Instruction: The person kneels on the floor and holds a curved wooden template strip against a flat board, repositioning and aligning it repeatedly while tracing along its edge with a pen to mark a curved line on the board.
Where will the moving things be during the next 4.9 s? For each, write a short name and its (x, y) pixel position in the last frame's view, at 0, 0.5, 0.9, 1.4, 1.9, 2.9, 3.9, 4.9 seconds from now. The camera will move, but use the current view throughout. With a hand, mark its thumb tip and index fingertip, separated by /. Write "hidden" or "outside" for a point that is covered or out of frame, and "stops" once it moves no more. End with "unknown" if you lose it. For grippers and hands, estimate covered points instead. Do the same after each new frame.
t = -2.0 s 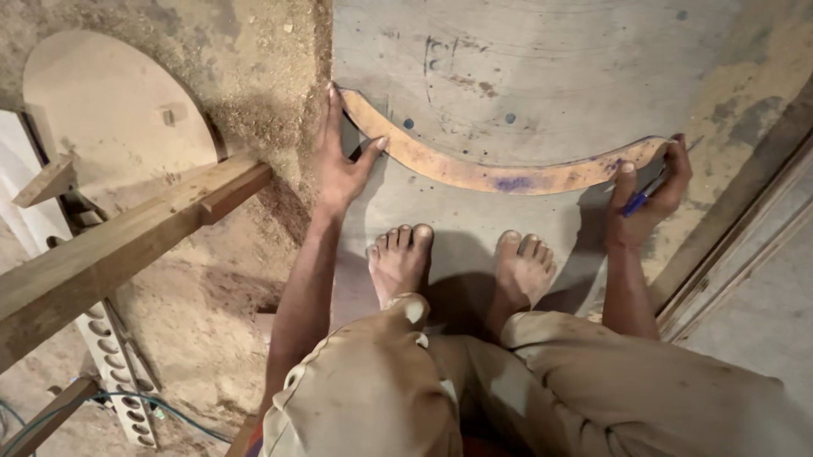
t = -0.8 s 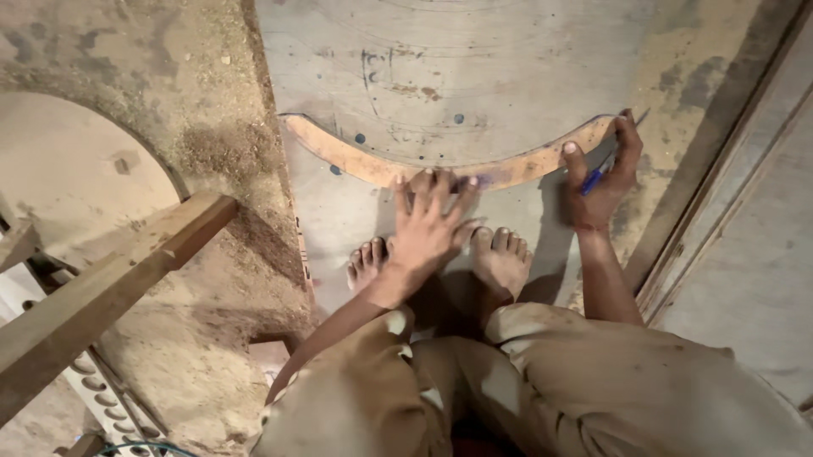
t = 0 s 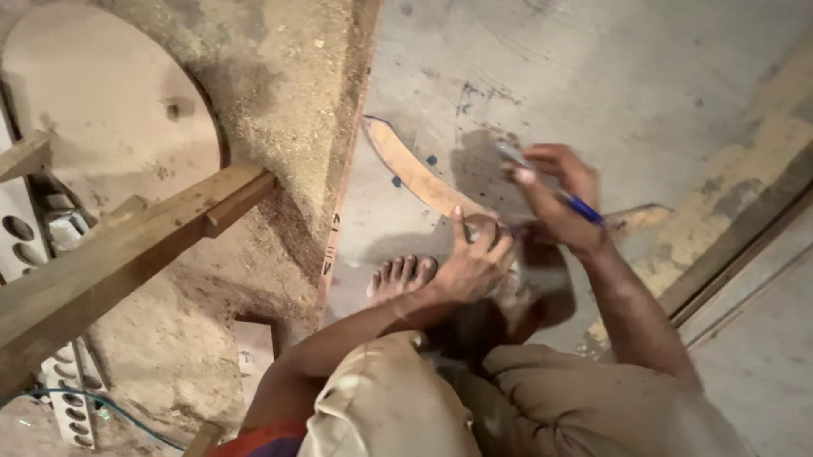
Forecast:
blue-capped pen: (553, 187) (402, 119) (447, 160) (585, 211) (690, 192) (593, 268) (449, 282) (533, 286)
left hand: (504, 271)/(516, 232) (500, 270)/(519, 240) (498, 265)/(506, 239) (504, 276)/(514, 228) (501, 275)/(511, 228) (491, 242)/(508, 223) (538, 231)/(528, 206) (525, 239)/(507, 217)
right hand: (522, 171)/(523, 155) (384, 128)/(381, 123) (432, 162)/(424, 156) (574, 220)/(566, 220) (660, 207)/(654, 197) (577, 258)/(592, 238) (404, 213)/(400, 191) (522, 276)/(525, 253)

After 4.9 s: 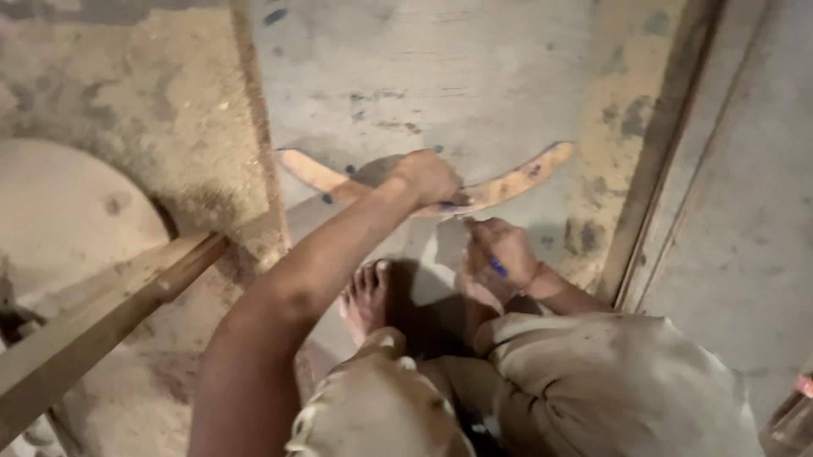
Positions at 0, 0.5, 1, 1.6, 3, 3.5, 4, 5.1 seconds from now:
curved wooden template strip: (429, 207) (438, 206) (442, 208) (431, 207) (433, 233) stops
blue-capped pen: (485, 251) (592, 201) (581, 195) (592, 197) (577, 211) (575, 205) stops
left hand: (460, 210)/(441, 197) (434, 200)/(462, 204) (437, 197)/(468, 207) (385, 181)/(388, 146) (322, 214)/(277, 192) (324, 204)/(283, 183) stops
right hand: (473, 246)/(467, 223) (574, 183)/(571, 175) (573, 175)/(573, 167) (592, 175)/(597, 160) (564, 188)/(580, 175) (557, 184)/(575, 171) (559, 185)/(579, 172) (547, 185)/(578, 169)

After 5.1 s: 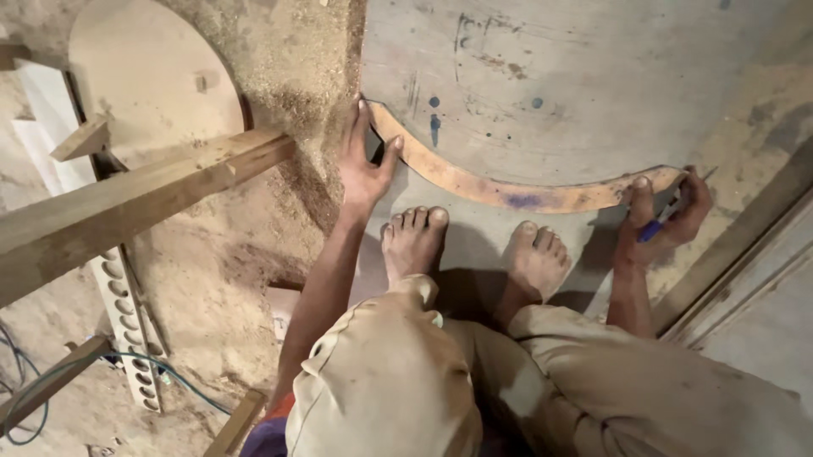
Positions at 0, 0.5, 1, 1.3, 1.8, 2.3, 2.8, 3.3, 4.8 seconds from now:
blue-capped pen: (668, 211) (668, 217) (668, 221) (592, 151) (391, 75) (454, 142) (607, 184) (712, 155) (603, 241)
left hand: (395, 138)/(362, 104) (493, 243)/(500, 202) (499, 247)/(515, 200) (497, 239)/(512, 196) (503, 224)/(502, 196) (494, 233)/(508, 197) (495, 249)/(504, 202) (490, 247)/(501, 203) (510, 201)/(499, 187)
right hand: (645, 181)/(690, 174) (645, 186)/(688, 181) (663, 191)/(704, 180) (557, 124)/(559, 110) (367, 91)/(365, 82) (432, 155)/(428, 139) (604, 191)/(592, 189) (678, 173)/(670, 164) (596, 231)/(598, 212)

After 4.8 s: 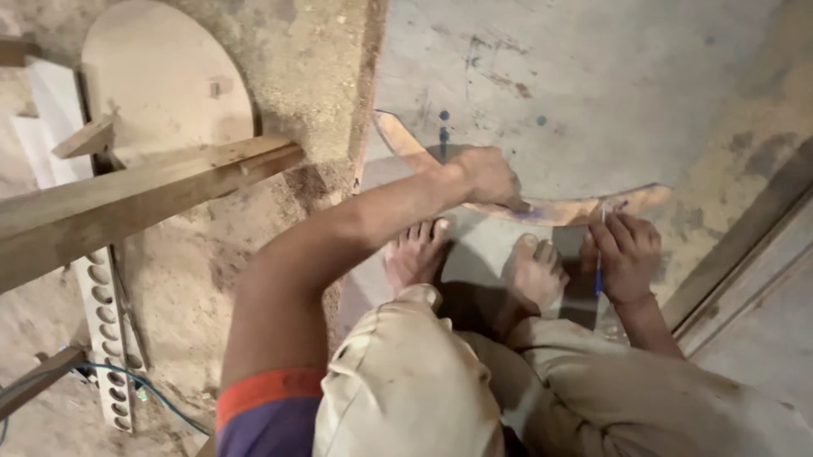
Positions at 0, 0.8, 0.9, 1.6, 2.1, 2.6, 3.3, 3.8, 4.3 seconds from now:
blue-capped pen: (600, 254) (373, 168) (373, 168) (541, 275) (661, 263) (673, 247) (533, 287) (513, 260) (535, 295)
left hand: (512, 214)/(501, 201) (544, 219)/(534, 195) (544, 219)/(535, 198) (535, 225)/(510, 205) (508, 206)/(508, 204) (501, 196)/(536, 224) (491, 222)/(540, 230) (469, 281)/(505, 263) (384, 143)/(350, 105)
right hand: (593, 245)/(595, 226) (382, 140)/(376, 122) (381, 141)/(374, 121) (538, 264)/(536, 245) (648, 236)/(649, 231) (667, 224)/(671, 217) (523, 282)/(528, 268) (516, 271)/(523, 259) (504, 270)/(511, 261)

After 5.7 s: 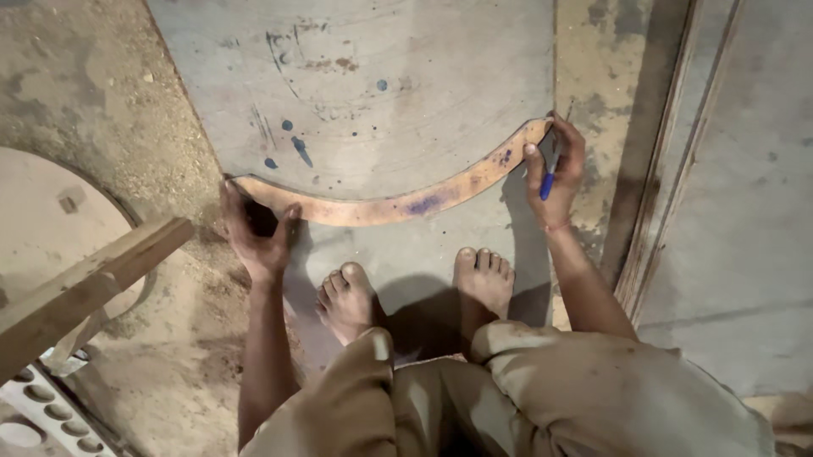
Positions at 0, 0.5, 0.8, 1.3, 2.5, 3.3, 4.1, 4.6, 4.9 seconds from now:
left hand: (295, 209)/(232, 186) (298, 208)/(232, 183) (298, 212)/(231, 189) (300, 206)/(233, 183) (299, 215)/(233, 192) (301, 216)/(232, 192) (303, 211)/(236, 187) (303, 214)/(233, 193) (296, 211)/(279, 214)

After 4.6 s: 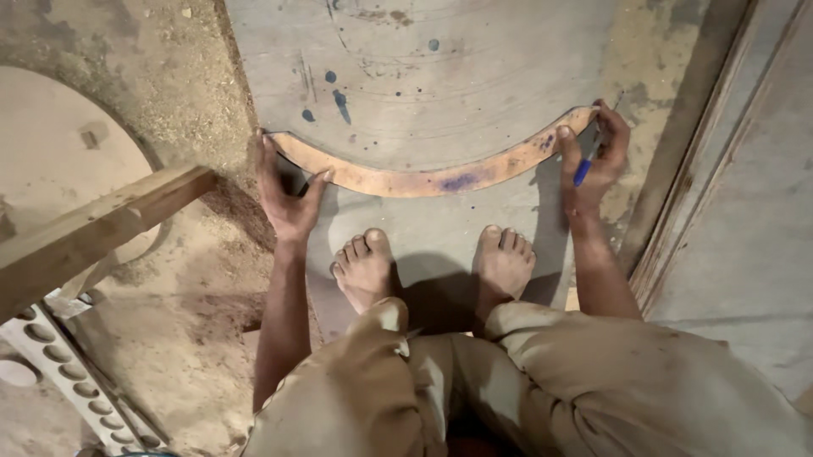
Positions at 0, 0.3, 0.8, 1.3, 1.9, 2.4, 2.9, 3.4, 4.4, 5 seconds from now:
blue-capped pen: (592, 154) (591, 153) (594, 153) (412, 120) (307, 117) (412, 157) (561, 119) (649, 76) (420, 264) (288, 187)
left hand: (332, 174)/(267, 142) (327, 169)/(316, 166) (467, 227)/(456, 182) (458, 221)/(447, 187) (459, 222)/(449, 190) (462, 222)/(453, 186) (461, 227)/(453, 186) (450, 224)/(455, 187) (477, 170)/(454, 156) (476, 172)/(468, 158)
right hand: (566, 129)/(601, 110) (565, 129)/(601, 108) (570, 128)/(602, 110) (372, 124)/(368, 111) (294, 129)/(291, 127) (395, 171)/(392, 164) (557, 133)/(543, 127) (618, 104)/(611, 96) (404, 242)/(395, 237) (296, 170)/(267, 139)

